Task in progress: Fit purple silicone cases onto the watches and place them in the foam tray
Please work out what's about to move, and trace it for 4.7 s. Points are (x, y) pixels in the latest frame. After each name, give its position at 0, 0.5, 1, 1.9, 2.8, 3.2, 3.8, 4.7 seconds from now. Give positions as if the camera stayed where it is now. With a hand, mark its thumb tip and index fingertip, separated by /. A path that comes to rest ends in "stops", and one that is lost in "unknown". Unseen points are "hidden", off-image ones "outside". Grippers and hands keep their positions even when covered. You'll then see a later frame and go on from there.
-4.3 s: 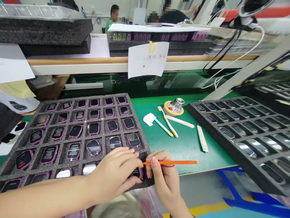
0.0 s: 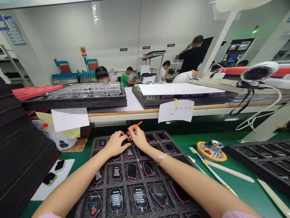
orange pry tool: (135, 127) (135, 128) (133, 130) (133, 129) (121, 132) (116, 130) (110, 134) (109, 137)
purple smartwatch: (102, 144) (102, 144) (102, 144) hidden hidden (101, 145) (95, 146) (97, 145)
left hand: (130, 144)/(130, 140) (127, 143)/(126, 139) (127, 145)/(124, 134) (115, 145)/(116, 142) (111, 142)/(106, 143) (107, 144)/(106, 143) (101, 146)/(101, 145) (100, 147)/(96, 138)
right hand: (126, 128)/(126, 128) (128, 129)/(127, 128) (126, 131)/(126, 132) (124, 130)/(124, 129) (113, 133)/(113, 132) (108, 130)/(108, 129) (102, 135)/(102, 134) (100, 138)/(100, 137)

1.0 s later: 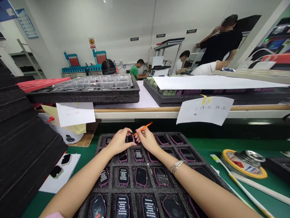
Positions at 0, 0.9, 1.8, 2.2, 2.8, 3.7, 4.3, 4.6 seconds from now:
orange pry tool: (143, 129) (142, 128) (129, 130) (124, 128) (117, 132) (116, 135) (116, 138) (117, 143)
purple smartwatch: (108, 141) hidden hidden (107, 142) (102, 143) (103, 142) stops
purple smartwatch: (99, 162) (99, 162) (99, 162) (99, 162) (99, 162) (99, 162) (100, 161) (91, 163)
left hand: (136, 145)/(133, 133) (122, 145)/(123, 141) (117, 140)/(112, 141) (113, 143)/(112, 140) (107, 145)/(107, 143) (106, 145)/(102, 135) (108, 159)/(109, 157) (100, 159)/(101, 156)
right hand: (134, 130)/(134, 130) (133, 128)/(133, 127) (120, 131)/(120, 130) (115, 128)/(115, 127) (108, 132)/(108, 131) (106, 135)/(106, 134) (107, 137)/(107, 137) (107, 142)/(107, 142)

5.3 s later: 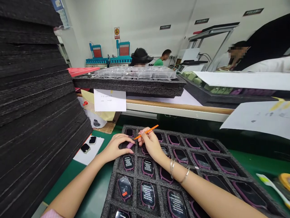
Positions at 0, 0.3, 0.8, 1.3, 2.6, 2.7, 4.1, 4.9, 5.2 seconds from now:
orange pry tool: (146, 132) (146, 133) (145, 133) (142, 134) (160, 132) (159, 133) (182, 138) (179, 141) (178, 141)
purple smartwatch: hidden hidden hidden hidden hidden hidden (167, 151) (160, 150) (160, 150)
left hand: (134, 152)/(135, 144) (136, 154)/(135, 144) (133, 152)/(132, 144) (132, 152)/(128, 137) (146, 150)/(148, 147) (146, 150)/(147, 146) (178, 163)/(172, 154) (164, 157)/(163, 145) (163, 156)/(162, 144)
right hand: (139, 129)/(136, 132) (139, 129)/(137, 133) (136, 130)/(136, 135) (134, 133)/(136, 137) (152, 128)/(150, 129) (152, 129)/(149, 130) (172, 133)/(168, 132) (170, 138)/(165, 141) (167, 139)/(164, 141)

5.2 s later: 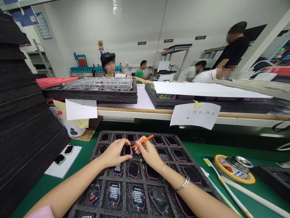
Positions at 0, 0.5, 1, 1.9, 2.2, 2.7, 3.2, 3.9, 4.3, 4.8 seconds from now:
orange pry tool: (143, 141) (149, 142) (146, 155) (141, 152) (130, 148) (127, 153) (128, 151) (108, 153) (110, 152) (110, 176)
purple smartwatch: (118, 169) hidden hidden (116, 166) (112, 171) (112, 168) (115, 169) stops
purple smartwatch: (94, 191) (94, 191) (94, 191) (94, 191) (94, 191) (94, 191) (94, 191) (94, 191) (94, 191) (87, 200)
left hand: (131, 156)/(130, 145) (138, 182)/(138, 171) (133, 177)/(133, 166) (119, 170)/(122, 164) (115, 173)/(119, 166) (116, 177)/(114, 161) (106, 170)/(105, 166) (99, 175)/(96, 161) (98, 173)/(96, 164) (90, 205)/(93, 197)
right hand: (134, 141)/(133, 143) (140, 139)/(140, 144) (138, 153)/(139, 158) (130, 149)/(133, 152) (121, 144)/(120, 148) (118, 154)/(121, 158) (117, 152)/(121, 155) (98, 155)/(104, 158) (99, 155)/(105, 157) (97, 180)/(100, 180)

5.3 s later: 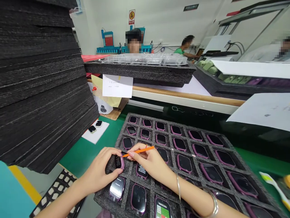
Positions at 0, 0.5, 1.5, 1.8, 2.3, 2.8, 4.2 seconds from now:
orange pry tool: (139, 151) (164, 146) (164, 166) (211, 159) (208, 173) (197, 176) (199, 200)
purple smartwatch: (142, 170) (142, 168) (135, 167) (138, 168) hidden hidden (140, 169)
purple smartwatch: (163, 208) (163, 208) (163, 208) (163, 208) (163, 208) (163, 208) (162, 214)
left hand: (119, 168)/(122, 159) (143, 183)/(146, 174) (140, 178)/(139, 160) (151, 189)/(155, 164) (172, 200)/(169, 180) (164, 186)/(169, 178) outside
right hand: (128, 152)/(129, 155) (151, 146)/(151, 149) (151, 163)/(150, 167) (185, 156)/(183, 158) (193, 166)/(189, 171) (181, 171)/(182, 178) (184, 198)/(182, 206)

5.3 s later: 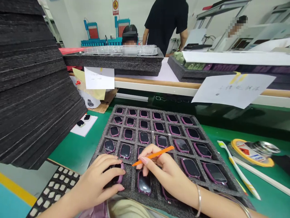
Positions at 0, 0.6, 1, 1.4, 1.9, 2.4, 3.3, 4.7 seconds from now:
orange pry tool: (153, 156) (137, 158) (137, 159) (133, 152) (121, 153) (118, 156) hidden hidden
gray foam tray: (154, 145) (154, 145) (154, 145) (154, 145) (154, 145) (154, 145) (149, 151) (132, 118)
left hand: (119, 182)/(124, 173) (124, 187)/(118, 165) (125, 190)/(118, 166) (110, 180)/(108, 171) (102, 176)/(104, 168) (104, 177)/(103, 166) (93, 159)/(96, 147) (130, 124)/(129, 123)
right hand: (141, 155)/(141, 161) (125, 160)/(127, 167) (126, 161)/(127, 168) (120, 155)/(123, 161) (107, 155)/(113, 157) (106, 158)/(109, 162) (236, 189)/(225, 178) (178, 138)/(176, 132)

